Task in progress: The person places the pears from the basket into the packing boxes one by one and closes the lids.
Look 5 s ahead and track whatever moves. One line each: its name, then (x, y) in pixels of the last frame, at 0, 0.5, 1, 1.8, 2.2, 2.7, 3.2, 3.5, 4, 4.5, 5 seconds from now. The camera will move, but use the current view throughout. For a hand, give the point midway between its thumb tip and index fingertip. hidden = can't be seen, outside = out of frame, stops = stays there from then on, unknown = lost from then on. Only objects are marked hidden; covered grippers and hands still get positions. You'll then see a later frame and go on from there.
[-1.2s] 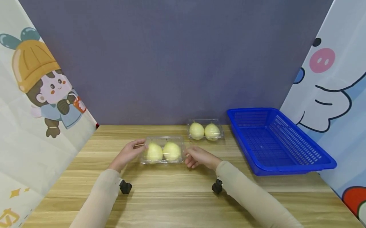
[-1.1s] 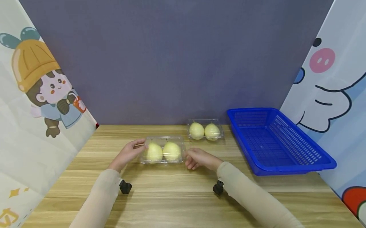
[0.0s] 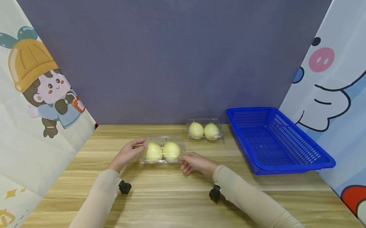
left hand: (146, 143) (143, 144) (141, 149) (142, 156) stops

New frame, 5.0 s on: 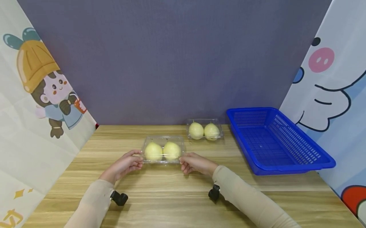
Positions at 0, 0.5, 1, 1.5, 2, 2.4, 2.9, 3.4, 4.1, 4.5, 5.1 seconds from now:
left hand: (143, 157) (142, 156) (141, 148) (151, 149) (154, 153) (154, 153) (154, 152) (153, 152) (153, 152) (154, 152) (153, 148)
right hand: (181, 165) (181, 165) (181, 165) (181, 164) (181, 164) (181, 163) (185, 158) (180, 153) (172, 156) (172, 155) (172, 151)

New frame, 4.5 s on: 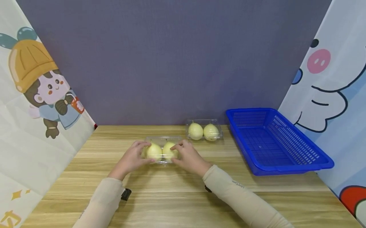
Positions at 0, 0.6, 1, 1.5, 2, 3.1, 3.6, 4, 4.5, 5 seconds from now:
clear plastic box with two pears: (162, 151) (163, 147) (163, 143) (164, 141) (164, 139) (165, 135) (165, 133) (166, 132) (166, 131) hidden
left hand: (153, 153) (153, 149) (154, 145) (155, 142) (155, 140) (157, 135) (157, 133) stops
right hand: (172, 156) (172, 152) (172, 147) (173, 145) (174, 142) (174, 136) (174, 135) stops

